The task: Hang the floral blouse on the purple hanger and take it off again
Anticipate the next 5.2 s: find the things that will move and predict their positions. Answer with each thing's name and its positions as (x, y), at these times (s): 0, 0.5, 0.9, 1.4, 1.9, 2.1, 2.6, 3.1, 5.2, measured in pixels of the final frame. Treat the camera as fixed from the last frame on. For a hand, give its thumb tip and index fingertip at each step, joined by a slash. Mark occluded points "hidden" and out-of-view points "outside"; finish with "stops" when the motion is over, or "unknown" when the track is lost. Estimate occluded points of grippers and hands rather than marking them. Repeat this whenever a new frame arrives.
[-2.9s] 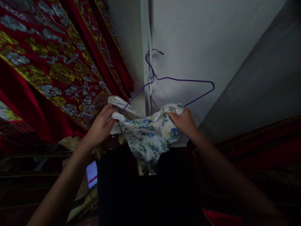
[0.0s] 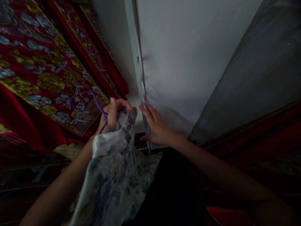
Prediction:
white and blue floral blouse: (115, 173) (140, 127) (134, 122) (135, 129) (139, 127) (141, 127) (139, 127) (144, 122) (148, 159)
purple wire hanger: (105, 129) (159, 97) (145, 92) (141, 97) (143, 96) stops
right hand: (141, 137)/(138, 110) (172, 117)/(179, 93) (162, 110)/(165, 84) (160, 140)/(157, 142) (151, 143)/(152, 150) (150, 144)/(151, 150) (149, 148)/(152, 159) (153, 117)/(155, 127) (162, 137)/(148, 148)

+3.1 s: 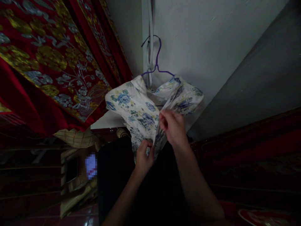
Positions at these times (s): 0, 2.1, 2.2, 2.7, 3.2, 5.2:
white and blue floral blouse: (148, 113) (151, 150) (151, 150) (152, 135) (145, 136) (160, 119)
left hand: (153, 147)/(153, 150) (163, 146)/(165, 145) (166, 148)/(169, 144) (143, 139)/(138, 143) (129, 139)/(124, 147) (130, 86)/(129, 86)
right hand: (160, 108)/(161, 119) (167, 129)/(151, 140) (167, 129)/(152, 140) (160, 109)/(153, 107) (166, 110)/(165, 112) (212, 82)/(196, 86)

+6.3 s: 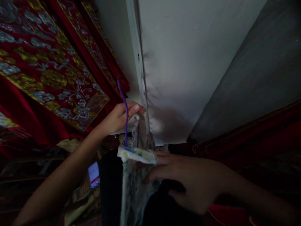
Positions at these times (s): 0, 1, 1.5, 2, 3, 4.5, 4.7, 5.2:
white and blue floral blouse: (136, 173) (138, 117) (144, 122) (132, 121) (137, 123) (145, 127) (143, 125) (141, 115)
purple wire hanger: (126, 138) (131, 71) (141, 91) (140, 79) (136, 84) stops
left hand: (141, 105)/(144, 114) (103, 122)/(116, 120) (128, 137)/(128, 136) (131, 151)/(128, 147) (130, 145)/(119, 134) (136, 124)/(139, 120) (138, 92)/(140, 90) (87, 90)/(94, 93)
right hand: (169, 190)/(144, 188) (189, 66)/(184, 75) (189, 108)/(194, 104) (146, 135)/(143, 141) (144, 140)/(145, 150) (136, 91)/(138, 102) (139, 88)/(140, 101) (140, 122)/(141, 129)

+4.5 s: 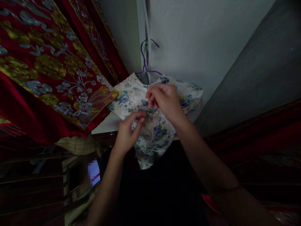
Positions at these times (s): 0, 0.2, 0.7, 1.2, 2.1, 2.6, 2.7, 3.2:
white and blue floral blouse: (154, 122) (153, 121) (148, 110) (148, 116) (161, 113) (161, 126) (160, 131) (159, 153)
purple wire hanger: (146, 75) (146, 75) (146, 75) (146, 75) (143, 80) stops
left hand: (144, 120)/(146, 116) (149, 84)/(150, 82) (88, 81)/(96, 85) unknown
right hand: (145, 83)/(147, 95) (149, 79)/(150, 94) (146, 118)/(147, 125) (157, 141)/(159, 149) (169, 141)/(170, 152) (158, 138)/(158, 146) (164, 133)/(156, 140) (154, 146)/(157, 146)

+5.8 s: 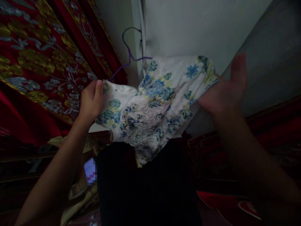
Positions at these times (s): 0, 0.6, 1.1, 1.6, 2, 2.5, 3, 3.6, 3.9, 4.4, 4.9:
white and blue floral blouse: (155, 107) (122, 171) (145, 114) (144, 118) (134, 114) (134, 114) (148, 116) (151, 119) (151, 120) (143, 112) (151, 111)
purple wire hanger: (133, 70) (115, 126) (158, 74) (149, 83) (146, 72) (148, 74) stops
left hand: (101, 81)/(104, 93) (123, 89)/(150, 109) (110, 115)/(129, 120) (129, 132)/(128, 128) (139, 143)/(136, 134) (136, 145)/(137, 138) (143, 144)/(141, 135) (150, 141)/(148, 144) (144, 101)/(142, 86) (90, 82)/(94, 90) (104, 90)/(109, 94)
right hand: (235, 54)/(184, 68) (141, 129)/(143, 101) (173, 96)/(185, 67) (173, 111)/(170, 96) (145, 135)/(146, 139) (148, 135)/(147, 137) (143, 141)/(145, 149) (148, 74)/(148, 88) (148, 82)/(147, 94) (152, 119)/(153, 127) (161, 132)/(161, 142)

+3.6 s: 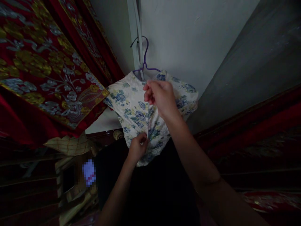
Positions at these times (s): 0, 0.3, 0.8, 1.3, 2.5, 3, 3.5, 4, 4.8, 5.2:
white and blue floral blouse: (148, 118) (148, 119) (141, 112) (148, 111) (152, 116) (146, 118) (155, 136) (151, 145) (151, 141) (134, 143)
left hand: (147, 140)/(146, 143) (141, 100)/(139, 86) (87, 83)/(92, 91) (101, 91)/(106, 95) unknown
right hand: (144, 75)/(144, 88) (145, 83)/(144, 94) (149, 118)/(151, 126) (158, 130)/(158, 140) (171, 127)/(171, 137) (158, 129)/(157, 137) (164, 127)/(147, 126) (152, 126)/(153, 132) (149, 126)/(148, 121) (151, 122)/(149, 120)

